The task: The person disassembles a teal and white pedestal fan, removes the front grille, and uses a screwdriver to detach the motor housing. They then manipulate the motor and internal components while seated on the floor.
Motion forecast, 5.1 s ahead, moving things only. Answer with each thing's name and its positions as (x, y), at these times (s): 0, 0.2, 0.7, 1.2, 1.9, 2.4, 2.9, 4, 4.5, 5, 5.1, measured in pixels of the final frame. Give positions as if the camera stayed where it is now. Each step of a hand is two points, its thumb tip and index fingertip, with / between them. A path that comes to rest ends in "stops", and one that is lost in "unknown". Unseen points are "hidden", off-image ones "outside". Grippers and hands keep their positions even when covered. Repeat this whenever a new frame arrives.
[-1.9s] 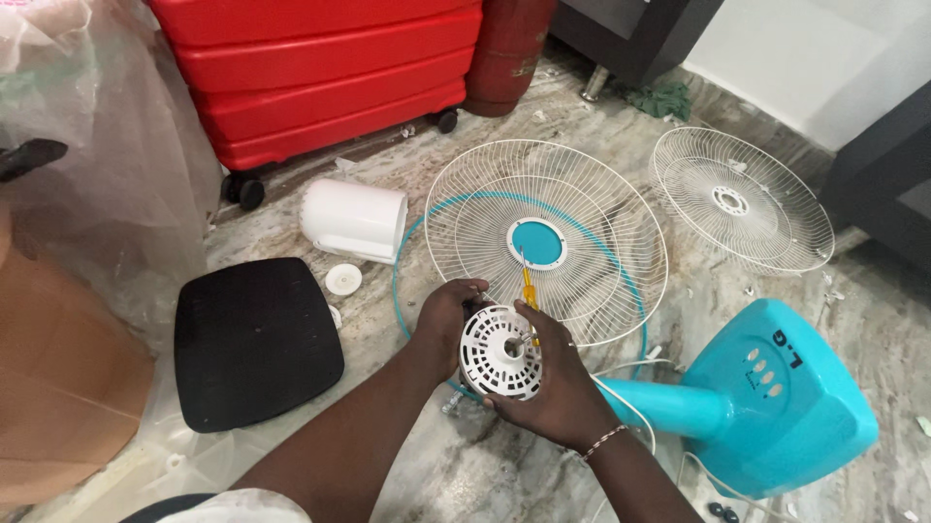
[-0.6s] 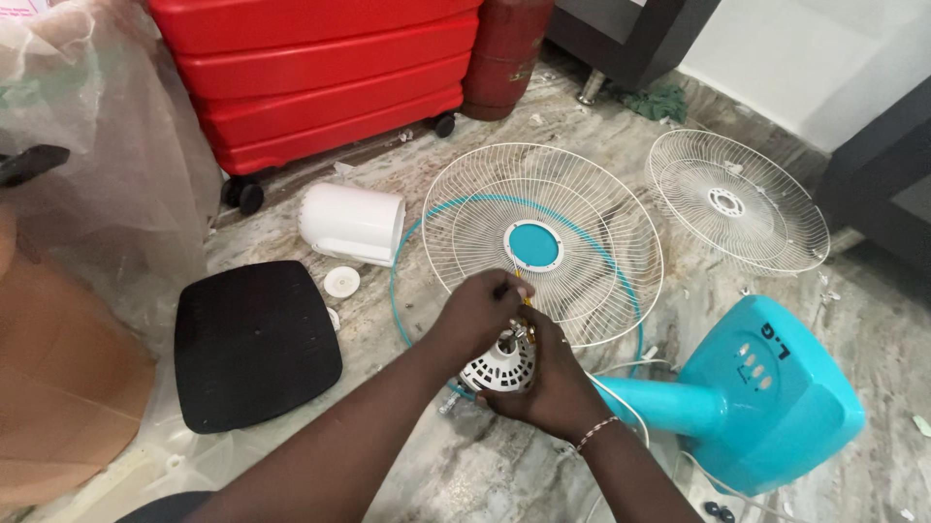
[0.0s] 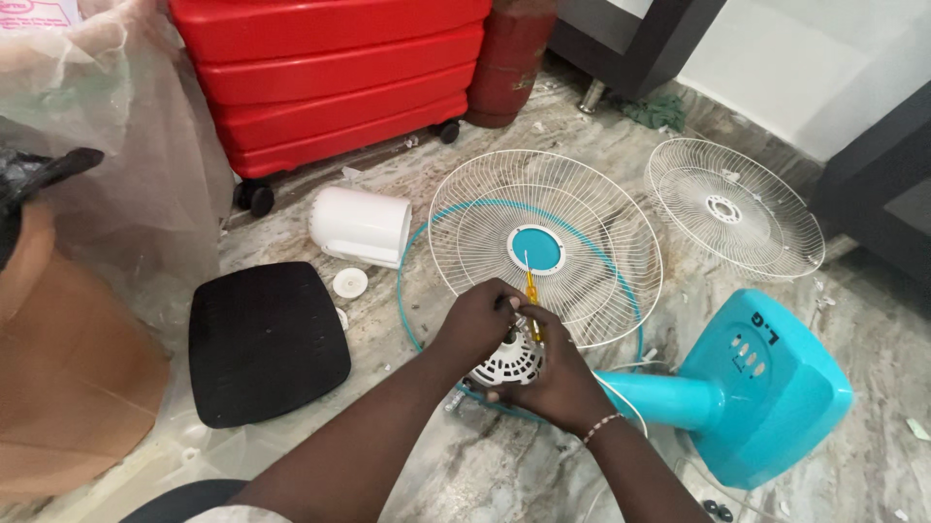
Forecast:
yellow screwdriver: (532, 295) (558, 302) (546, 303) (546, 304) (556, 298) (544, 296) (544, 300) (539, 325) stops
left hand: (518, 300)/(518, 299) (514, 304)/(519, 301) (518, 309)/(523, 308) (516, 316)/(524, 311) (515, 320)/(525, 315) (521, 314)/(524, 315) (532, 316)/(530, 317) (520, 320)/(529, 314) (510, 380)/(502, 345) (508, 401)/(512, 336) (508, 400)/(513, 335)
right hand: (488, 400)/(524, 306) (509, 376)/(549, 309) (511, 386)/(538, 317) (508, 386)/(538, 318) (536, 350)/(550, 311) (529, 330)/(542, 314) (533, 330)/(541, 319) (538, 359)/(539, 354) stops

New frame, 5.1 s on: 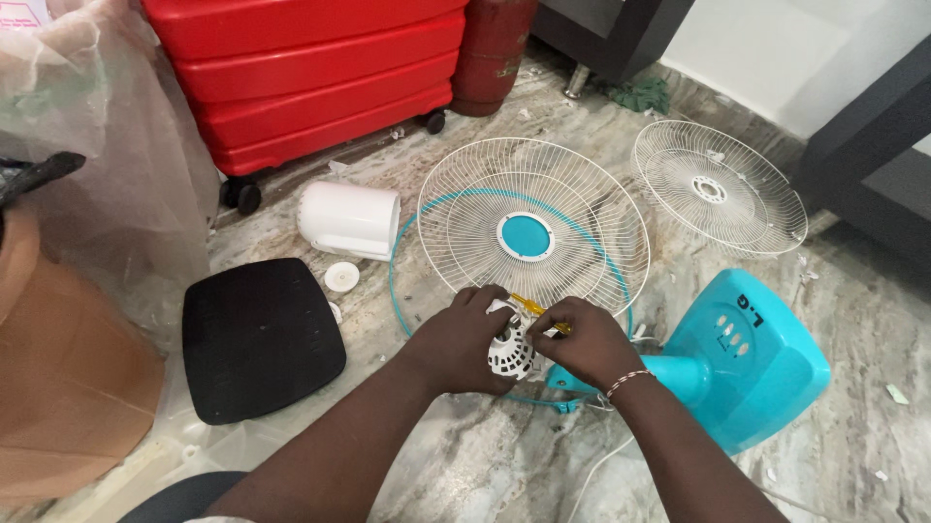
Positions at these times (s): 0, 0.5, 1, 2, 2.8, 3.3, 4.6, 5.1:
right hand: (535, 344)/(533, 336) (525, 341)/(530, 332) (522, 341)/(526, 330) (527, 334)/(545, 341) (526, 342)/(524, 331) (522, 340)/(535, 339) (521, 332)/(522, 334) (536, 325)/(528, 326)

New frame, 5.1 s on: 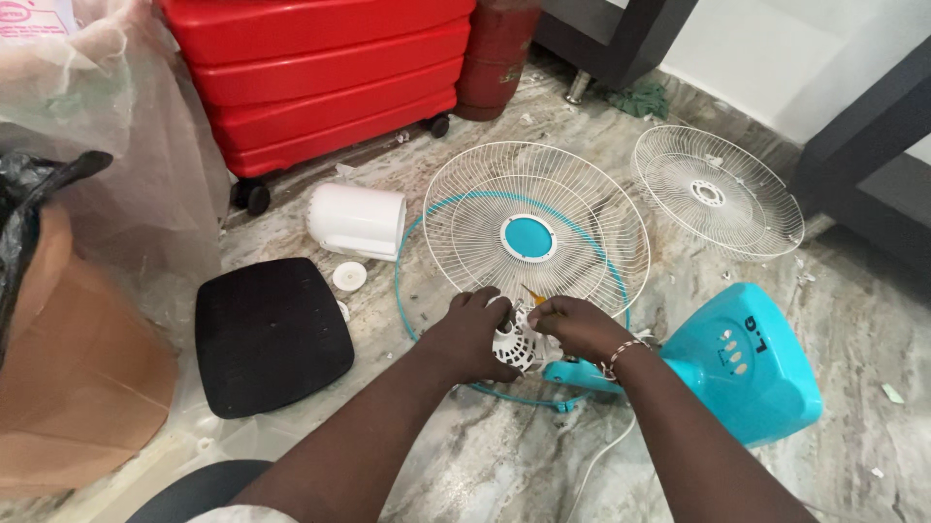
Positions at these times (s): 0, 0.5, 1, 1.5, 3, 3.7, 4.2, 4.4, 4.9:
teal fan stand with white motor head: (687, 378) (694, 398) (686, 400) (654, 392) (650, 389) (648, 390) (634, 386) (647, 388) (649, 389)
yellow screwdriver: (538, 299) (588, 310) (577, 336) (598, 306) (562, 318) (553, 319) (558, 318) stops
left hand: (510, 383)/(508, 319) (507, 382)/(507, 314) (504, 376)/(504, 316) (499, 377)/(492, 315) (498, 378)/(491, 310) (498, 380)/(487, 312) (500, 379)/(492, 311) stops
right hand: (541, 324)/(533, 325) (569, 388)/(572, 327) (576, 398)/(579, 355) (601, 322)/(589, 322) (562, 337)/(559, 336) (566, 343)/(554, 339) (558, 331)/(549, 337) (568, 331)/(564, 339) (568, 332)/(563, 333)

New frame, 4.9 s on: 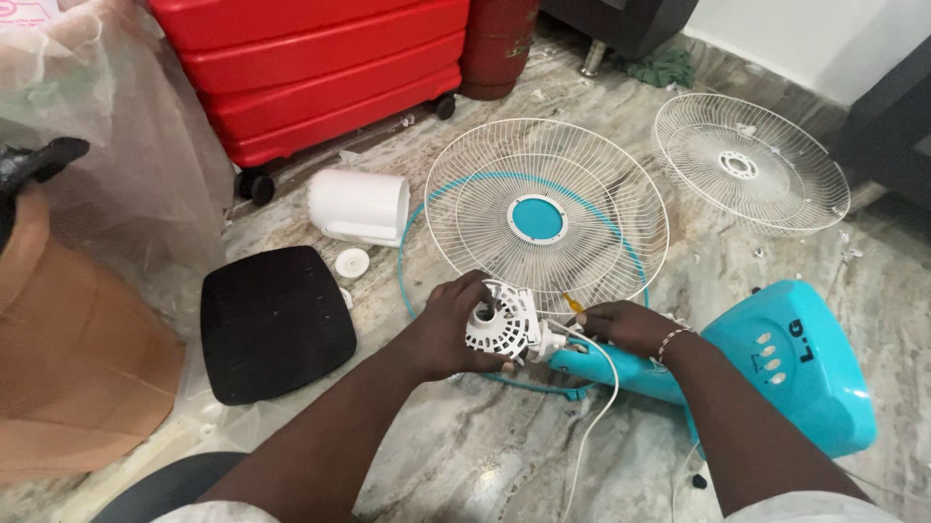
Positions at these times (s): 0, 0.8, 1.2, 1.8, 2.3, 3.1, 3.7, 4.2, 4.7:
teal fan stand with white motor head: (659, 382) (630, 379) (706, 377) (686, 390) (680, 389) (681, 387) (686, 384) (684, 384) (699, 388)
yellow screwdriver: (575, 305) (584, 270) (590, 250) (557, 282) (568, 323) (533, 289) (523, 278) stops
left hand: (500, 370)/(492, 297) (501, 372)/(492, 305) (502, 369)/(497, 301) (497, 369)/(500, 298) (492, 366)/(508, 281) (490, 370)/(504, 297) stops
right hand: (576, 321)/(573, 322) (555, 314)/(586, 332) (565, 273)/(578, 254) (530, 331)/(542, 265) (538, 365)/(555, 309) (517, 326)/(517, 317) (516, 327)/(516, 316) (509, 328)/(514, 317) (516, 326)/(519, 317)

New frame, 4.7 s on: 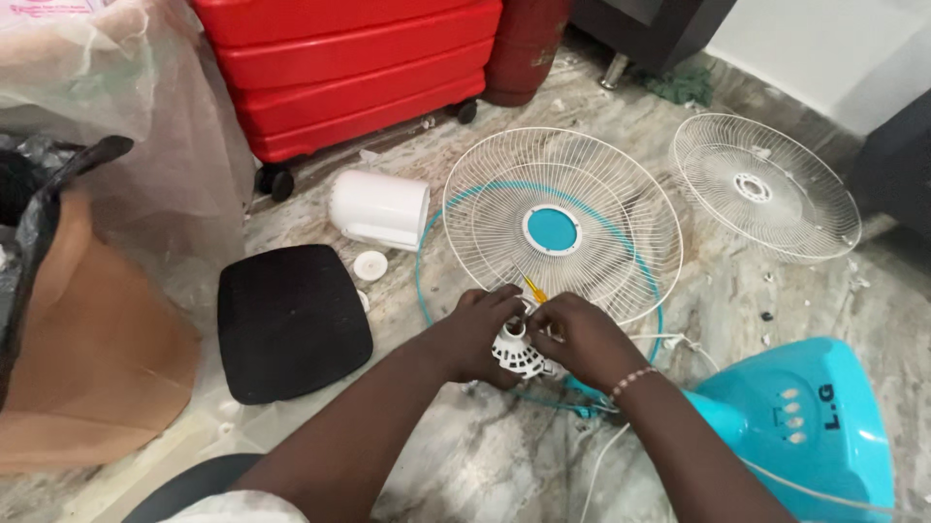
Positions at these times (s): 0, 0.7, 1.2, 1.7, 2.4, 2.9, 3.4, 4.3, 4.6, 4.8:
teal fan stand with white motor head: (713, 414) (711, 424) (685, 405) (690, 377) (684, 357) (688, 355) (688, 350) (688, 340) stops
yellow screwdriver: (538, 293) (548, 304) (549, 300) (587, 289) (582, 281) (601, 263) (615, 282) (612, 277) (643, 278) (664, 295)
left hand: (510, 386)/(521, 313) (511, 398)/(523, 318) (508, 382)/(538, 294) (524, 359)/(560, 272) (540, 350)/(562, 265) (539, 351)/(562, 264) (542, 348)/(565, 261) (531, 348)/(573, 281) stops
right hand: (533, 342)/(536, 333) (536, 351)/(539, 338) (535, 348)/(538, 330) (557, 319)/(564, 308) (564, 315)/(571, 300) (577, 298)/(584, 284) (582, 298)/(583, 292) (586, 291)/(585, 287) (611, 287)/(615, 289) (631, 311)/(636, 308)

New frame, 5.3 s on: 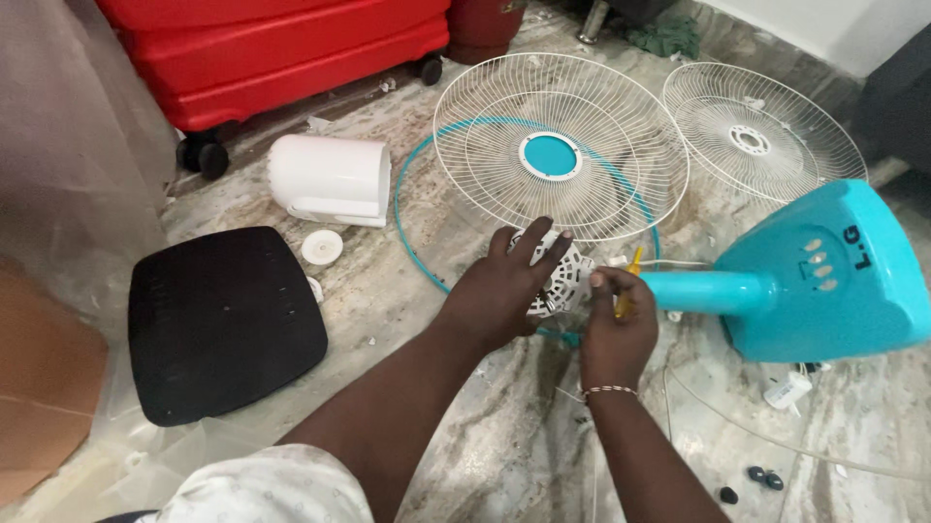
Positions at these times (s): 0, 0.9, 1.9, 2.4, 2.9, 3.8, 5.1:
teal fan stand with white motor head: (707, 292) (708, 280) (683, 239) stops
yellow screwdriver: (631, 276) (611, 282) (622, 249) (620, 256) (615, 262) (611, 257) (606, 259)
left hand: (534, 330)/(568, 237) (533, 324)/(571, 235) (531, 277)/(516, 225) (534, 291)/(514, 232) (525, 289)/(508, 229) (522, 286)/(507, 232) (524, 258)/(506, 231)
right hand: (596, 278)/(602, 276) (571, 289)/(572, 290) (597, 257)/(589, 255) (581, 267)/(579, 266) (570, 272)/(572, 269) (566, 270)/(567, 270) (564, 277)/(566, 276)

